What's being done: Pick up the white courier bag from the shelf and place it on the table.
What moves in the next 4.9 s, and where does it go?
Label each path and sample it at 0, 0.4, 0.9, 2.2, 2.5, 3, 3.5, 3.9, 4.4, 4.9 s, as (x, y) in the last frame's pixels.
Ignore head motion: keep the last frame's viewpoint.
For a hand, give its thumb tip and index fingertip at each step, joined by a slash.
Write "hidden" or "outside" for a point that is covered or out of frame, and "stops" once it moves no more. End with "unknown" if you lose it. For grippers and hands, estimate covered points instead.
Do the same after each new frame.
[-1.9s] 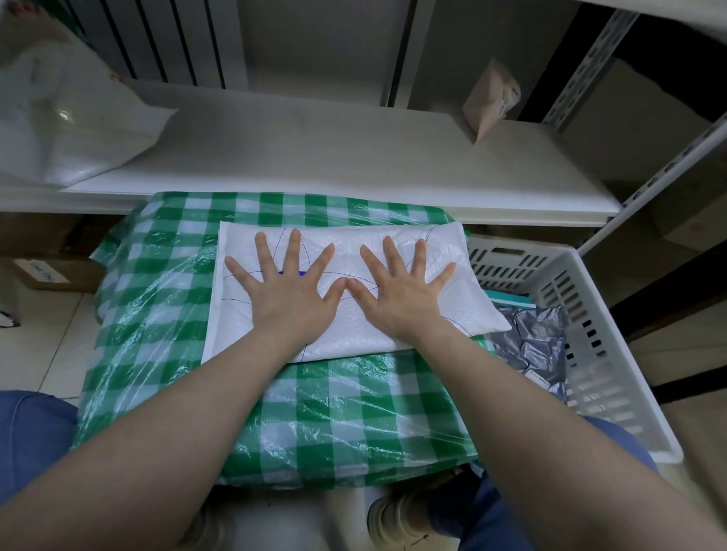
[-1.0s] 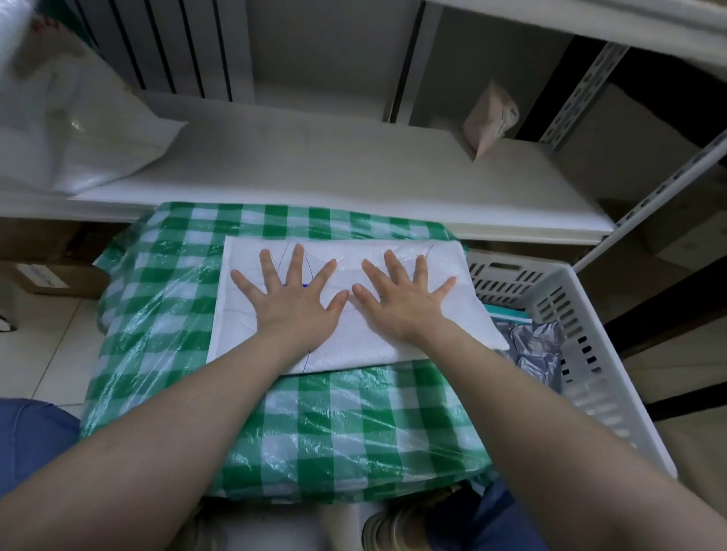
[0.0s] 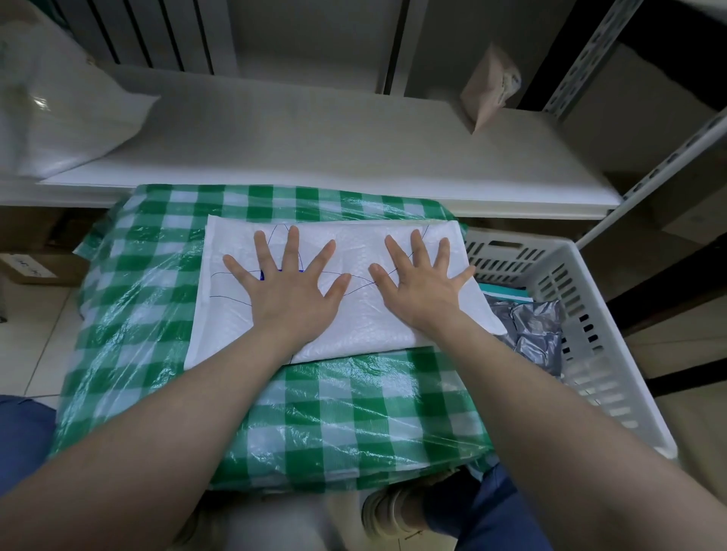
white mailer with blue HLA logo: (350, 291) (353, 291) (353, 292) (355, 297) (354, 293) (342, 277) (504, 250) (498, 352) (480, 335) (486, 349)
left hand: (347, 270)/(328, 235) (348, 270)/(328, 235) (341, 266)/(323, 233) (338, 278)/(327, 242) (322, 276)/(303, 241) (294, 264)/(260, 235) (497, 256)/(481, 210) (492, 308)/(471, 270) (491, 308)/(471, 272) (438, 223)/(425, 187)
right hand: (374, 264)/(390, 235) (373, 265)/(391, 236) (367, 263)/(387, 233) (354, 266)/(367, 237) (376, 264)/(400, 232) (459, 266)/(474, 275) (627, 352)/(619, 350) (550, 405)/(559, 413) (525, 388)/(519, 388) (520, 230)/(510, 236)

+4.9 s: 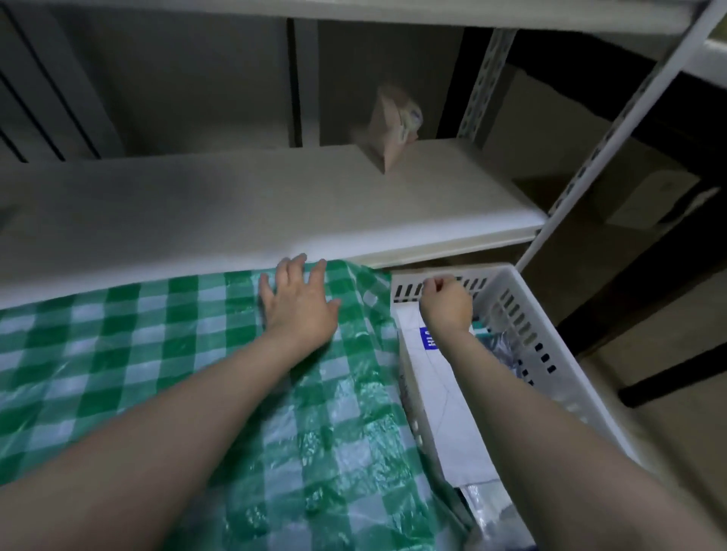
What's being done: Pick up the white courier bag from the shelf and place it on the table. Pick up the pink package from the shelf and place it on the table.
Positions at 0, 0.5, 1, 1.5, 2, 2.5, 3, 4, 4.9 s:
pink padded package: (393, 126) (393, 126) (385, 129) (305, 179) (227, 303) (190, 383) (155, 423) (142, 359) (174, 409)
left hand: (338, 293)/(319, 253) (326, 245)/(321, 223) (326, 245)/(319, 222) (238, 204)/(228, 207) (128, 321)/(107, 281) outside/(57, 373) (0, 377)/(30, 379) outside outside/(7, 379)
right hand: (436, 279)/(429, 285) (359, 190)/(370, 176) (373, 186)/(388, 175) (357, 231)/(343, 228) (320, 360)/(320, 374) (242, 332)/(248, 346) (190, 342)/(185, 343) (225, 371)/(239, 365) (348, 302)/(288, 332)

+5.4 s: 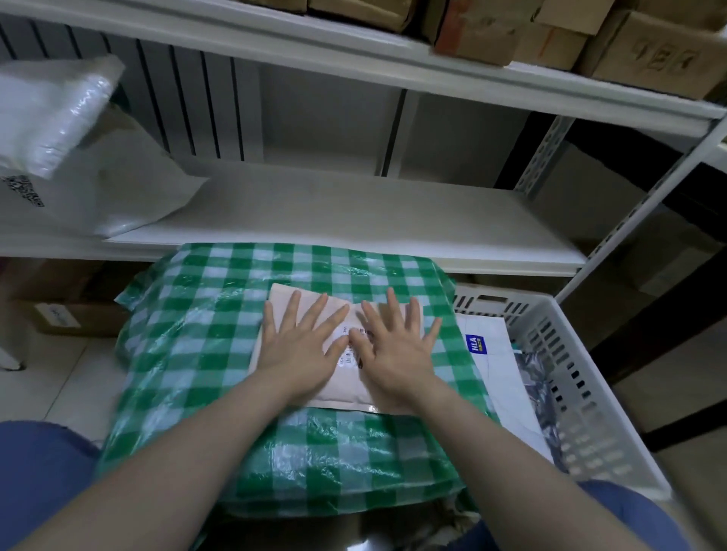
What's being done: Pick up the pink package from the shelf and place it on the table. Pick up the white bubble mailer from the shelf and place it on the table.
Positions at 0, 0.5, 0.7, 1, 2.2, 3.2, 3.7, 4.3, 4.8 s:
pink padded package: (346, 352) (343, 356) (344, 356) (344, 357) (342, 359) (400, 356) (451, 384) (504, 414) (504, 414)
left hand: (348, 331)/(347, 298) (346, 337)/(344, 305) (346, 338)/(344, 306) (345, 339)/(344, 307) (345, 342)/(342, 312) (374, 303)/(390, 269) (462, 348)/(454, 323) (456, 343)/(447, 316) (271, 288)/(251, 250)
right hand: (353, 328)/(365, 295) (354, 337)/(366, 306) (353, 338)/(366, 308) (353, 339)/(365, 309) (350, 343)/(364, 313) (478, 340)/(482, 331) unknown

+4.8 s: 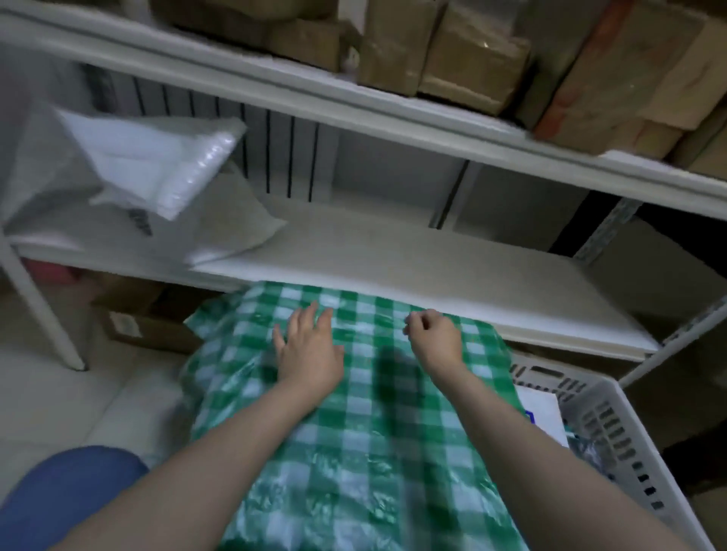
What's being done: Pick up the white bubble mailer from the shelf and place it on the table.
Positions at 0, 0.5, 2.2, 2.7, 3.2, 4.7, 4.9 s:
long white bubble mailer: (142, 159) (142, 159) (274, 235) (394, 365) (387, 369) (305, 396) (311, 396)
left hand: (341, 339)/(325, 299) (205, 260)/(168, 237) (272, 328)/(238, 302) (383, 433)/(402, 344) (342, 402)/(372, 337) (408, 423)/(394, 378) (405, 416)/(393, 374)
right hand: (412, 314)/(406, 326) (167, 155)/(198, 185) (482, 282)/(448, 286) unknown

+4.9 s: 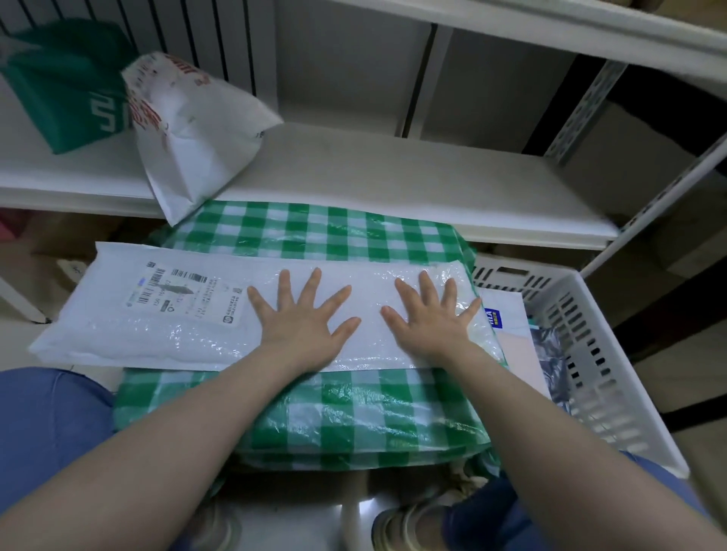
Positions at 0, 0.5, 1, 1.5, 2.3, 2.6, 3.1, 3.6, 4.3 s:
long white bubble mailer: (273, 312) (275, 315) (275, 315) (342, 308) (346, 292) (415, 284) (324, 280) (318, 274) (319, 273)
left hand: (358, 312)/(346, 275) (328, 300)/(313, 265) (323, 300)/(308, 265) (381, 309)/(364, 277) (358, 302)/(343, 268) (345, 311)/(325, 279) (233, 232)/(249, 250) (254, 285)/(243, 249) (321, 274)/(312, 241)
right hand: (384, 304)/(399, 275) (354, 297)/(372, 268) (459, 305)/(482, 310) (532, 297)/(553, 295) (430, 279)/(429, 273) (483, 247)/(485, 236) (340, 328)/(351, 276) (352, 269)/(371, 255) (329, 270)/(343, 241)

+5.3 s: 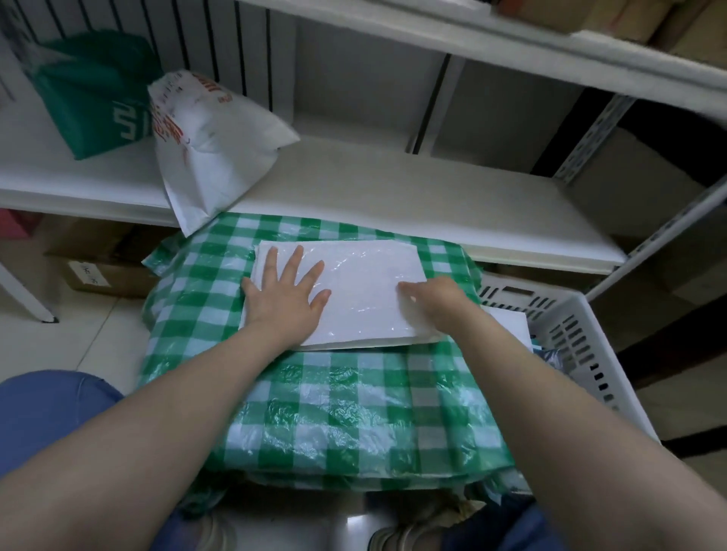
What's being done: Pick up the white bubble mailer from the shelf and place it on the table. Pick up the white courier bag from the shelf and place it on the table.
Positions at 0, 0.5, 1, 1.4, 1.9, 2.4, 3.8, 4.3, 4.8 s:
long white bubble mailer: (346, 292) (494, 277) (575, 409) (546, 407) (533, 412) hidden hidden hidden hidden
white courier bag with red print: (214, 144) (214, 144) (214, 144) (214, 144) (214, 144) (214, 144) (333, 183) (367, 311) (359, 302)
left hand: (326, 286)/(319, 256) (440, 290)/(430, 249) (506, 345)/(484, 311) (503, 346)/(483, 313) (466, 317)/(453, 276) (230, 229)/(184, 196) (225, 162)/(237, 192) (315, 177)/(327, 188) (308, 198)/(320, 212)
right hand: (403, 286)/(416, 294) (523, 317)/(527, 315) (572, 440)/(575, 450) (524, 436)/(525, 445) (530, 338)/(516, 339) (294, 224)/(295, 224) (417, 213)/(411, 204) (414, 252)/(406, 243) (387, 361)/(366, 300)

